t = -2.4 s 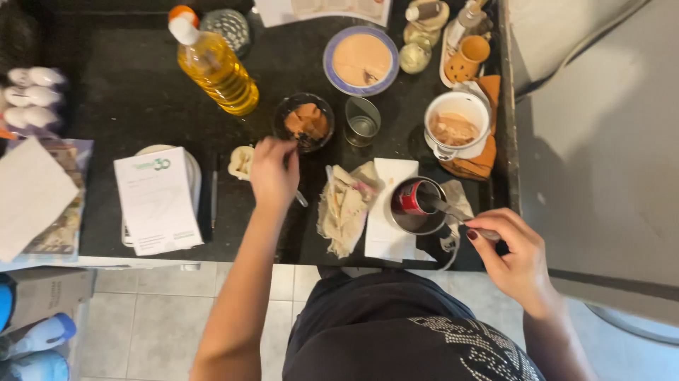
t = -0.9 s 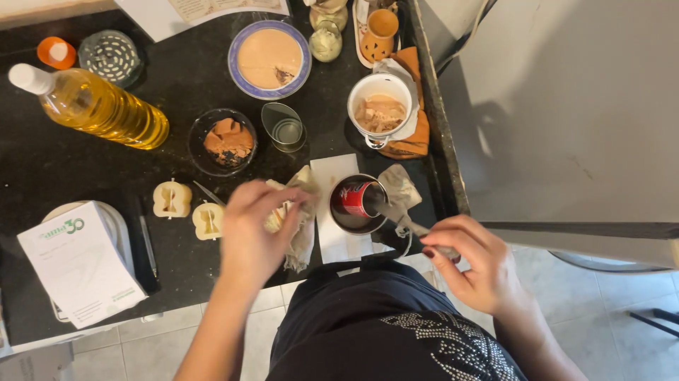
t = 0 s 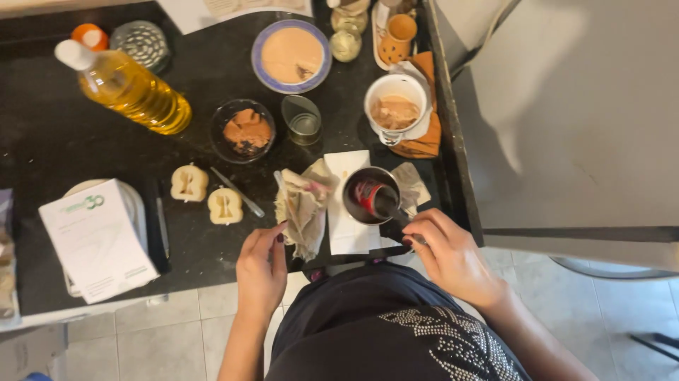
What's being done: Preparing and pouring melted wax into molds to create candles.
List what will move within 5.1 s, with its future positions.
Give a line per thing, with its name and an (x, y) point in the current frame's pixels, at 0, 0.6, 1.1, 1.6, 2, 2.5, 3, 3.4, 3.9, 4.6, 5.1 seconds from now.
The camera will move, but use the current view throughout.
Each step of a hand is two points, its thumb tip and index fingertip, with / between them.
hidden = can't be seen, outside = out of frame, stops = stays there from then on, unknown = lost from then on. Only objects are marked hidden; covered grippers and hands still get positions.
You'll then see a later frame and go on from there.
steel table knife: (401, 219) (388, 214) (416, 218) (428, 226) (429, 233) (402, 229) (392, 224) (430, 229) (396, 224) (396, 223) (390, 224)
left hand: (277, 240)/(284, 224) (283, 272)/(283, 262) (286, 264)/(291, 255) (368, 228)/(360, 190) (375, 228)/(366, 181) (378, 237)/(373, 198) (376, 234)/(371, 189) (370, 224)/(362, 184) (363, 216)/(369, 192) (357, 220)/(366, 198) (350, 219)/(355, 198)
right hand: (410, 241)/(410, 232) (400, 230)/(399, 221) (439, 234)/(438, 227) (458, 248)/(460, 240) (451, 255)/(455, 248) (409, 250)/(410, 239) (395, 252)/(399, 239) (448, 257)/(451, 247) (399, 244)/(400, 232) (398, 244)/(401, 232) (396, 250)/(398, 238)

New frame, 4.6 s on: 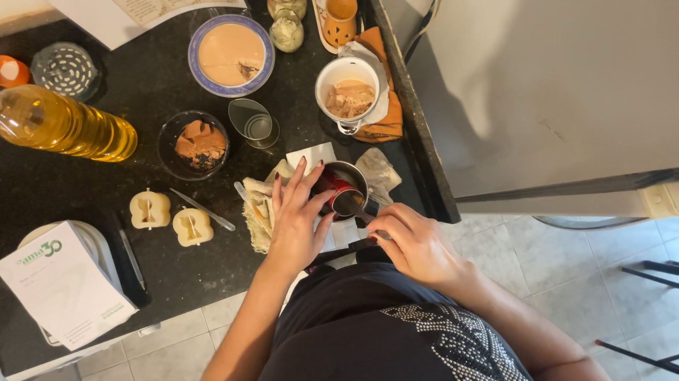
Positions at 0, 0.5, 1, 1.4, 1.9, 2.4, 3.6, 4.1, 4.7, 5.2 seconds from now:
steel table knife: (368, 218) (363, 219) (362, 224) (378, 217) (401, 212) (388, 207) (422, 175) (278, 249) outside outside
cut red Coca-Cola can: (343, 197) (338, 196) (340, 197) (346, 190) (339, 193) (339, 193) (347, 191) (239, 292) outside outside
small steel pot: (342, 189) (342, 189) (342, 189) (342, 189) (342, 189) (338, 191) (346, 183) (242, 279) outside outside
left hand: (332, 218)/(336, 195) (323, 219)/(325, 197) (334, 220)/(335, 193) (330, 220)/(329, 191) (299, 222)/(300, 218) (280, 236)/(282, 224) (284, 331)/(284, 325) outside outside outside
right hand: (374, 239)/(374, 226) (373, 245)/(372, 233) (370, 249)/(370, 236) (389, 235)/(383, 221) (420, 226)/(421, 218) (396, 229)/(394, 201) (393, 202)/(385, 189) (290, 270)/(273, 261) outside outside

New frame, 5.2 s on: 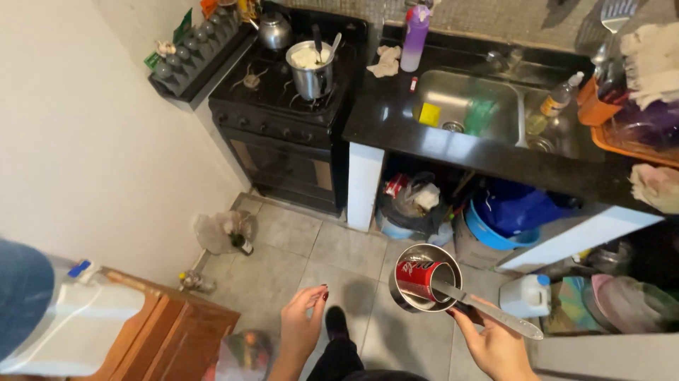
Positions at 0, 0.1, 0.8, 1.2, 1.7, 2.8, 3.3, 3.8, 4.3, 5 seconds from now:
steel table knife: (486, 309) (471, 268) (441, 107) (434, 78) (438, 77) (383, 60) (325, 81) (315, 78) (311, 49) (307, 46)
cut red Coca-Cola can: (424, 277) (413, 242) (400, 100) (394, 78) (399, 77) (349, 59) (305, 71) (302, 65) (300, 54) (297, 37)
small steel pot: (425, 278) (415, 244) (402, 106) (397, 83) (401, 81) (351, 62) (308, 72) stops
aluminium pot of white wax chunks: (311, 69) (311, 69) (310, 71) (310, 70) (320, 60) (334, 32) stops
left hand: (324, 296)/(324, 288) (322, 247)/(324, 240) (326, 83)/(322, 86) (329, 80)/(337, 85) (340, 71)/(347, 77) (301, 86)/(301, 83) (239, 104)/(240, 104) (254, 79)/(255, 76) (288, 51)/(287, 39) (281, 49)/(284, 39)
right hand: (455, 316)/(463, 298) (441, 274)/(449, 260) (420, 117)/(424, 108) (415, 90)/(415, 82) (418, 89)/(421, 81) (366, 70)/(367, 63) (314, 86)/(318, 82) (311, 85)/(324, 75) (316, 51)/(317, 48) (306, 51)/(309, 46)

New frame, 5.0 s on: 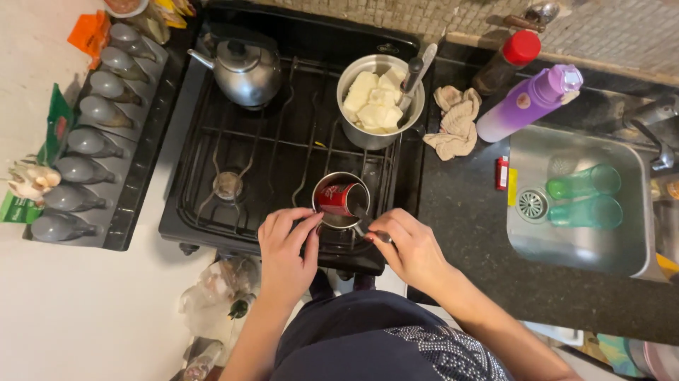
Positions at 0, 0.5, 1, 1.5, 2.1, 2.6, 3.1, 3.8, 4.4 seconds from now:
steel table knife: (369, 223) (370, 236) (372, 240) (378, 228) (370, 222) (374, 221) (385, 224) (385, 236) (387, 236)
left hand: (315, 231)/(319, 215) (329, 228)/(328, 210) (327, 219)/(332, 203) (333, 213)/(337, 202) (315, 233)/(315, 221) (314, 271)/(317, 262) (339, 277)/(348, 276) (347, 273)/(355, 273) (347, 275)/(355, 274)
right hand: (369, 238)/(375, 228) (381, 258)/(389, 248) (382, 267)/(387, 252) (380, 247)/(387, 235) (373, 240)/(376, 230) (373, 236)/(379, 225) (401, 244)/(406, 234) (406, 250)/(413, 243) (407, 251)/(414, 244)

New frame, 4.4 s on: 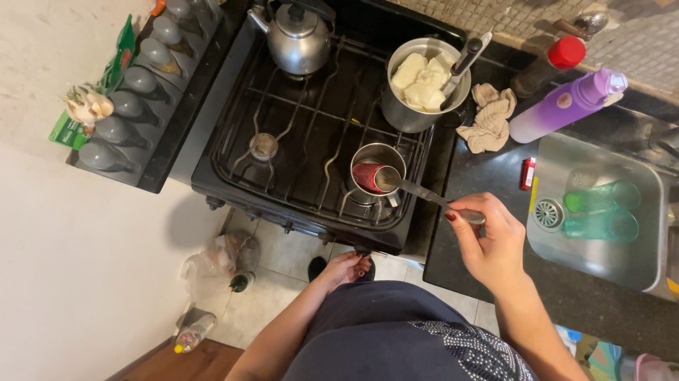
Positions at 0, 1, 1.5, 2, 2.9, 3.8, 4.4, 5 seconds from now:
steel table knife: (431, 196) (430, 194) (428, 203) (430, 196) (451, 200) stops
left hand: (360, 254)/(369, 255) (360, 253)/(369, 254) (348, 263)/(357, 264) (347, 268)/(352, 273) (381, 317)/(390, 309) stops
right hand: (450, 211)/(458, 205) (450, 209)/(458, 203) (439, 220)/(443, 212) (444, 212)/(446, 205) (467, 220)/(478, 216) (476, 218)/(486, 215) (472, 215)/(482, 211) (470, 217)/(481, 212)

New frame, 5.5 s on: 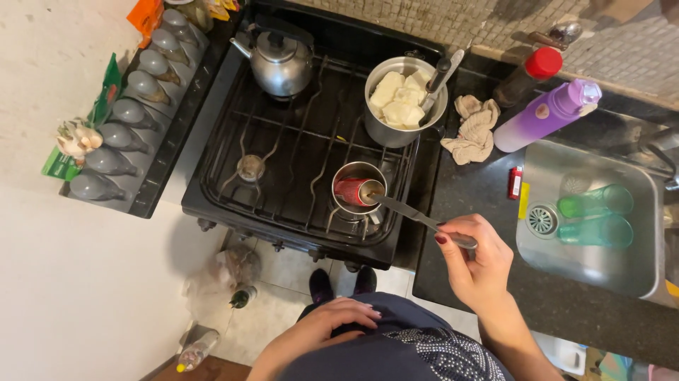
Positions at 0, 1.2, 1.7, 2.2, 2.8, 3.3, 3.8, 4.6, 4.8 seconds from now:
steel table knife: (422, 219) (426, 217) (410, 215) (409, 212) (416, 217) (435, 212) (419, 209) (408, 216) (399, 220)
left hand: (362, 338)/(372, 327) (364, 337)/(376, 325) (350, 375)/(361, 362) outside (352, 336)/(365, 319) (370, 328)/(383, 311) (386, 310)/(396, 292) (366, 320)/(379, 302) (361, 324)/(374, 308)
right hand: (439, 233)/(447, 228) (444, 231)/(454, 228) (423, 227)/(433, 223) (422, 228)/(431, 222) (434, 230)/(442, 227) (459, 225)/(466, 217) (441, 220)/(446, 208) (423, 232)/(432, 223) (410, 238)/(418, 228)

